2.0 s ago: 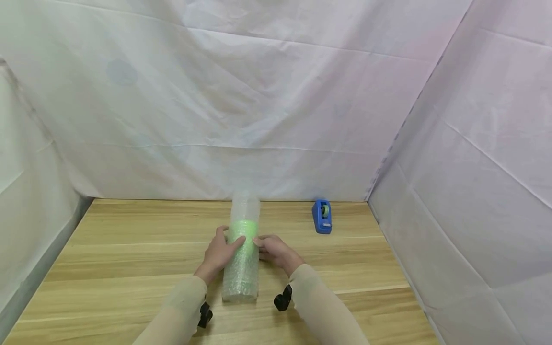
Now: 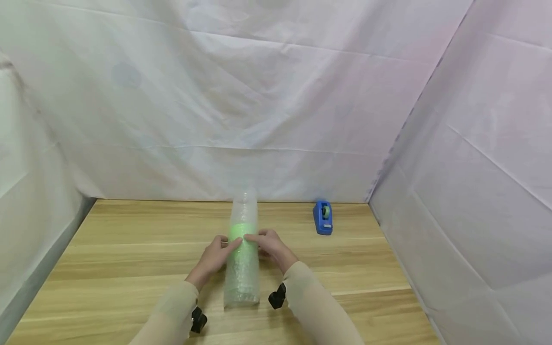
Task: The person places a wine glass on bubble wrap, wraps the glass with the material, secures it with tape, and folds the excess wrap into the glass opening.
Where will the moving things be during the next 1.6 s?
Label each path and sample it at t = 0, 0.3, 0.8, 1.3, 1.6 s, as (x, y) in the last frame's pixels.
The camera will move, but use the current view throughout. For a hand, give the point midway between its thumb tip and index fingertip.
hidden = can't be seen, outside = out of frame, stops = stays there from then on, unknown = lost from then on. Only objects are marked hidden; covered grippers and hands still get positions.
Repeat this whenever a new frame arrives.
right hand: (248, 237) (248, 237) (250, 236) (266, 233) (297, 224)

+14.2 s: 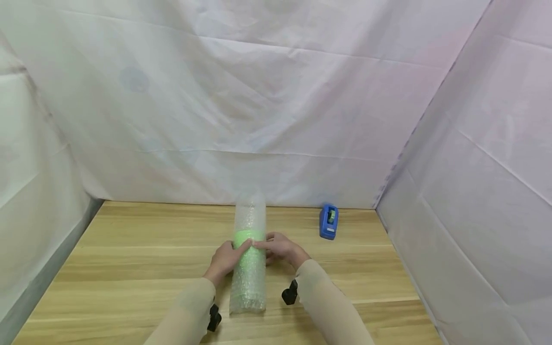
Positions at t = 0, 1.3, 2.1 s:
green wine glass: (249, 257) (252, 241) (248, 236)
bubble wrap sheet: (249, 253) (252, 226) (252, 220)
left hand: (241, 246) (242, 221) (244, 224)
right hand: (256, 244) (260, 217) (259, 220)

